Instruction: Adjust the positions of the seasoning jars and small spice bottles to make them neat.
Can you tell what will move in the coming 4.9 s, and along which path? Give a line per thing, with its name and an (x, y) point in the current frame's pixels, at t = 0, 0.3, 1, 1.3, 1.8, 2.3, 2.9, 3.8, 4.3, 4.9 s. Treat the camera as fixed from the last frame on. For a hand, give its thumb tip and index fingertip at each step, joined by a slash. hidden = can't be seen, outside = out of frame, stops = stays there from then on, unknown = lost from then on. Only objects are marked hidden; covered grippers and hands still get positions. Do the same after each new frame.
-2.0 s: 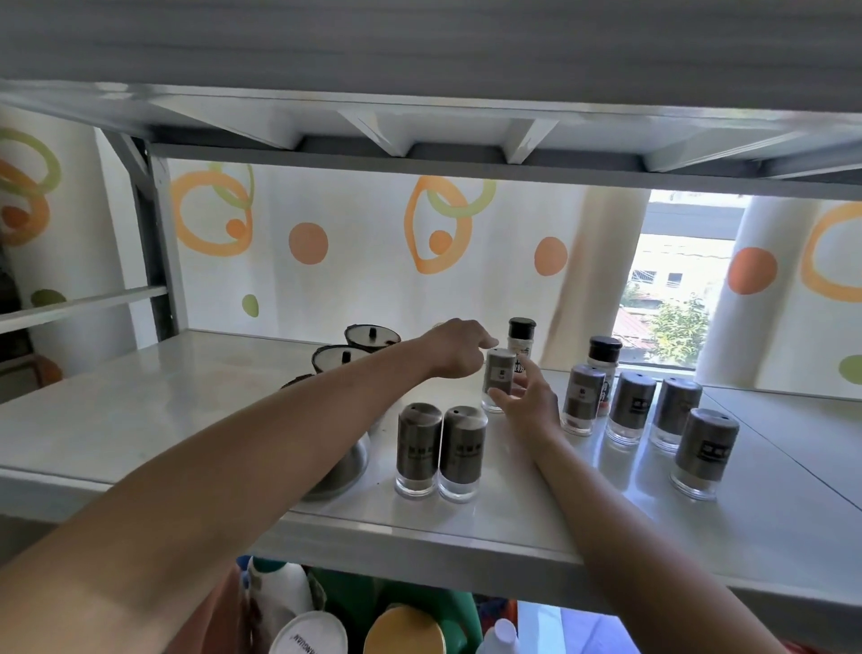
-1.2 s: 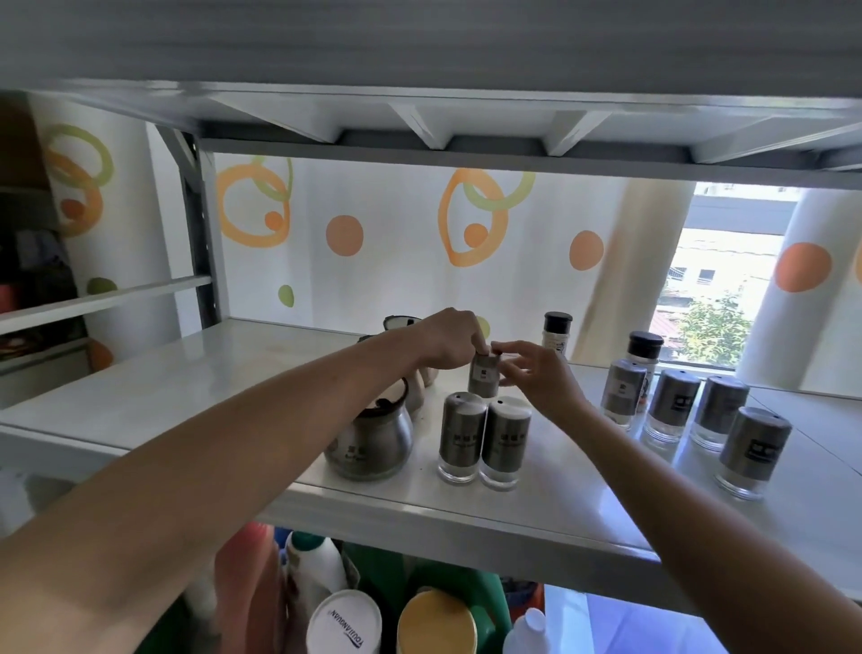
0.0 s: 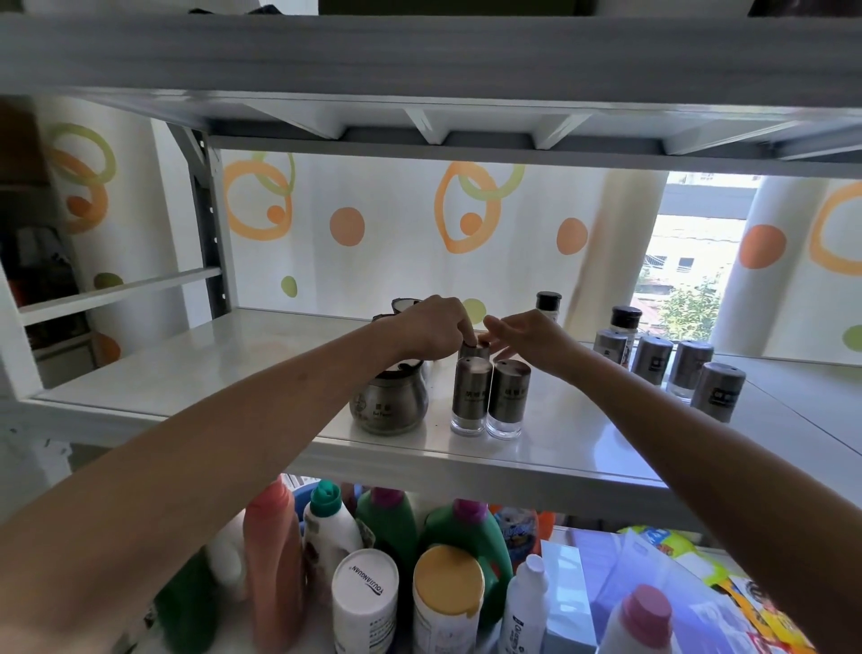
steel and glass spice shaker: (717, 394) (717, 394) (717, 394) (717, 394) (717, 394) (727, 402) (616, 387) (510, 354) stops
left hand: (441, 333)/(477, 338) (442, 333)/(478, 341) (442, 333)/(478, 346) (452, 332)/(477, 327) (593, 333)/(581, 311) (683, 388)/(724, 357) (586, 344)/(617, 354) (477, 320)/(514, 341) stops
right hand: (480, 321)/(479, 345) (480, 319)/(478, 346) (480, 318)/(476, 348) (488, 316)/(487, 343) (720, 307)/(720, 292) (704, 421)/(711, 395) (601, 402)/(602, 387) (528, 360)/(511, 370) stops

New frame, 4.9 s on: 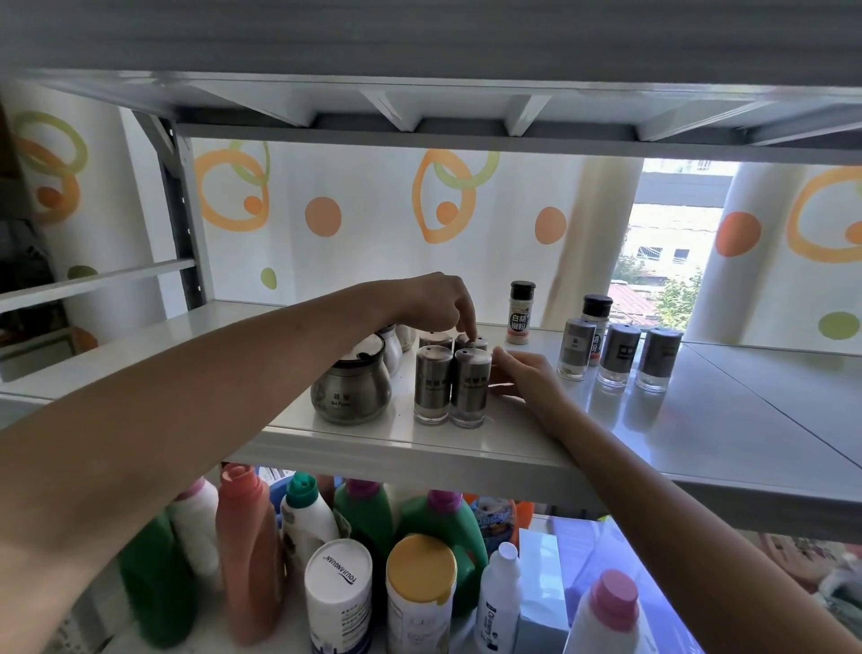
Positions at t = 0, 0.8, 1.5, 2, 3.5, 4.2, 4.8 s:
steel and glass spice shaker: (575, 348) (579, 345) (498, 340) (447, 325) (436, 329) stops
left hand: (436, 312)/(476, 334) (546, 325)/(581, 322) (472, 301)/(495, 317) (416, 296)/(449, 308) (417, 305)/(440, 320) (601, 328)/(634, 305) (651, 335)/(657, 341)
right hand: (494, 349)/(474, 364) (573, 359)/(587, 362) (499, 357)/(502, 347) (475, 319)/(467, 358) (480, 326)/(464, 366) (656, 381)/(701, 360) (649, 368)/(657, 359)

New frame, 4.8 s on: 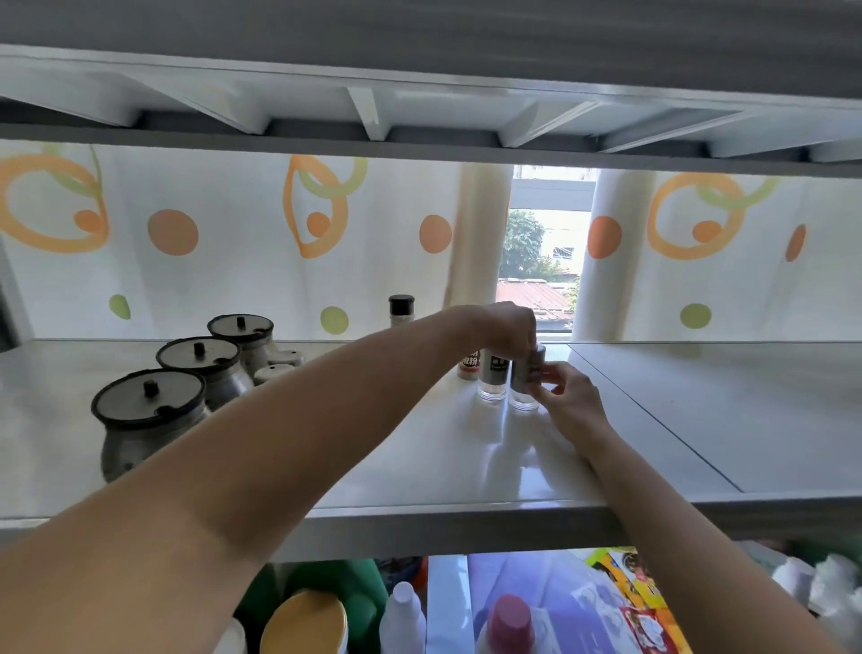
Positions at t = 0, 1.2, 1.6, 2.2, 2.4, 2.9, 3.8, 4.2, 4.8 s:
steel and glass spice shaker: (527, 378) (365, 371) (339, 359) (328, 361) stops
steel and glass spice shaker: (493, 375) (493, 375) (493, 375) (493, 375) (493, 375) (494, 366) (410, 369) (348, 348) (300, 343)
left hand: (515, 347)/(525, 351) (330, 325)/(361, 339) (289, 319)/(336, 343) (280, 323)/(327, 349) (315, 327)/(354, 325) (436, 366)/(478, 324) (371, 329)/(418, 338) (304, 321)/(353, 332) (247, 324)/(310, 337)
right hand: (521, 379)/(531, 368) (362, 390)/(372, 372) (359, 393)/(361, 380) (359, 394)/(352, 376) (417, 358)/(416, 331) (480, 378)/(523, 333) (413, 375)/(419, 341) (350, 368)/(359, 334) (355, 323)/(317, 338)

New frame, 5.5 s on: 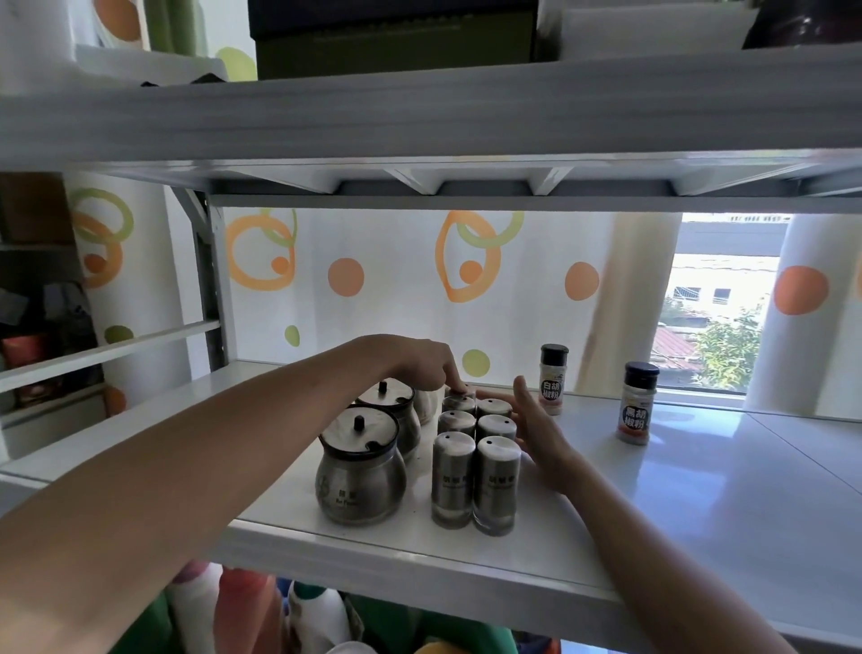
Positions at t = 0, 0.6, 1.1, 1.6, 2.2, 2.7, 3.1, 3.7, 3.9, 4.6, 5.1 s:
black-capped black pepper bottle: (637, 402) (637, 402) (639, 401) (597, 403) (505, 386) (494, 388) stops
black-capped white pepper bottle: (551, 379) (551, 379) (551, 379) (551, 379) (551, 379) (551, 379) (551, 379) (550, 373) (545, 374) (496, 360) (462, 366)
left hand: (422, 373)/(462, 387) (503, 360)/(544, 351) (597, 375)/(634, 355) (568, 365)/(588, 377) (474, 353)/(503, 366) (469, 348)/(495, 362) (473, 342)/(497, 352) (523, 343)/(542, 348) (526, 341)/(550, 343) (472, 333)/(497, 349) (439, 334)/(466, 349)
right hand: (513, 377)/(472, 396) (641, 419)/(676, 408) (624, 416)/(643, 393) (586, 418)/(594, 405) (508, 416)/(501, 403) (504, 419)/(499, 406) (539, 402)/(545, 387) (546, 390)/(566, 370) (546, 390)/(562, 372) (525, 376)/(509, 382) (504, 366)/(480, 393)

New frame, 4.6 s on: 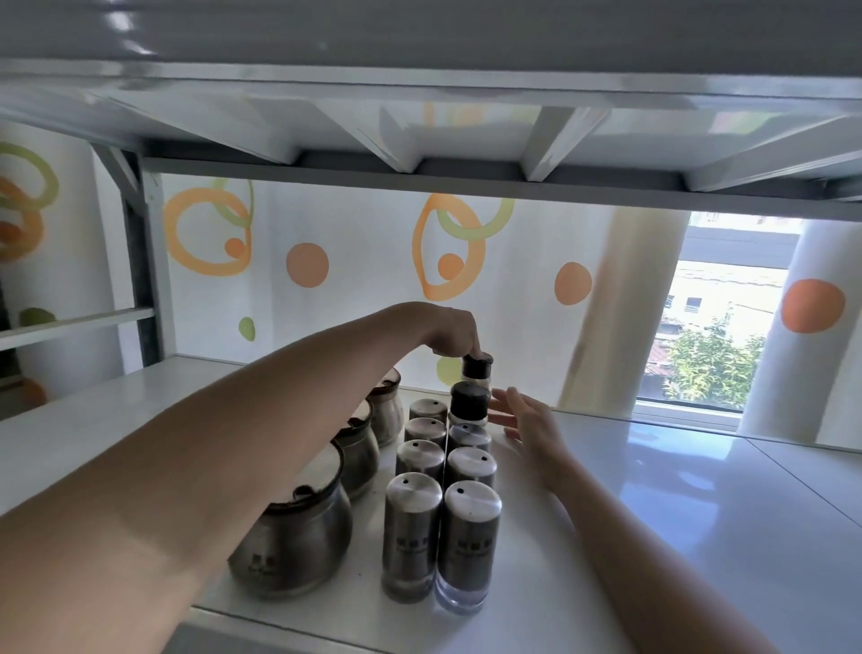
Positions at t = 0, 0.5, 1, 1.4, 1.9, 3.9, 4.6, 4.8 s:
black-capped white pepper bottle: (475, 373) (434, 382) (428, 387) stops
round steel lidded seasoning jar: (294, 534) (294, 534) (294, 534) (294, 534) (294, 534) (304, 528) (324, 520) (330, 518)
round steel lidded seasoning jar: (356, 453) (356, 453) (356, 453) (356, 453) (356, 453) (317, 446) (338, 439) (345, 435)
round steel lidded seasoning jar: (384, 409) (384, 409) (384, 409) (384, 409) (384, 409) (370, 393) (385, 389) (388, 389)
left hand: (448, 340)/(477, 359) (408, 339)/(440, 358) (400, 345)/(435, 364) (394, 346)/(437, 360) (266, 350)/(304, 360) (322, 380)/(340, 415) (324, 376)/(366, 390) (314, 364)/(367, 390)
right hand: (507, 392)/(489, 397) (484, 379)/(455, 412) (484, 380)/(455, 410) (492, 385)/(462, 416) (537, 403)/(511, 407) (491, 401)/(421, 441) (513, 401)/(471, 409) (511, 383)/(456, 422)

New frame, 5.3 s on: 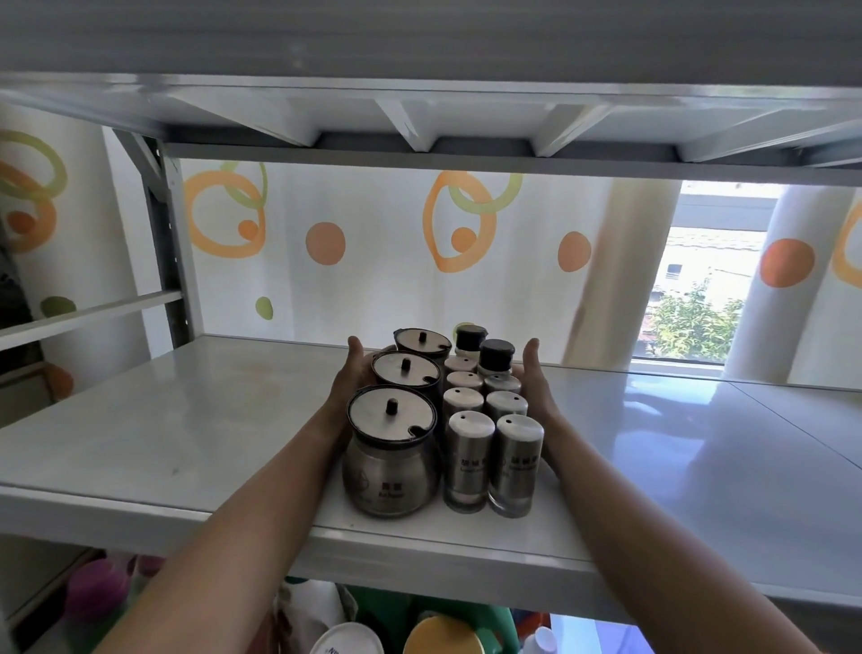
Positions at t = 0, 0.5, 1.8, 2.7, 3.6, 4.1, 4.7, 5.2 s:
round steel lidded seasoning jar: (407, 382) (401, 377) (382, 380) (382, 380) (405, 378) stops
round steel lidded seasoning jar: (423, 349) (422, 348) (403, 346) (409, 348) stops
left hand: (357, 340)/(409, 361) (363, 337)/(411, 356) (341, 326)/(376, 347) (336, 376)/(397, 389) (349, 374)/(398, 377) (332, 340)/(357, 357) (371, 344)/(409, 365) (268, 401)/(300, 436)
right hand: (524, 330)/(475, 370) (429, 300)/(429, 291) (382, 340)/(388, 343) (399, 458)/(361, 389) (548, 369)/(483, 380) (546, 344)/(495, 366) (532, 334)/(463, 370) (655, 437)/(570, 457)

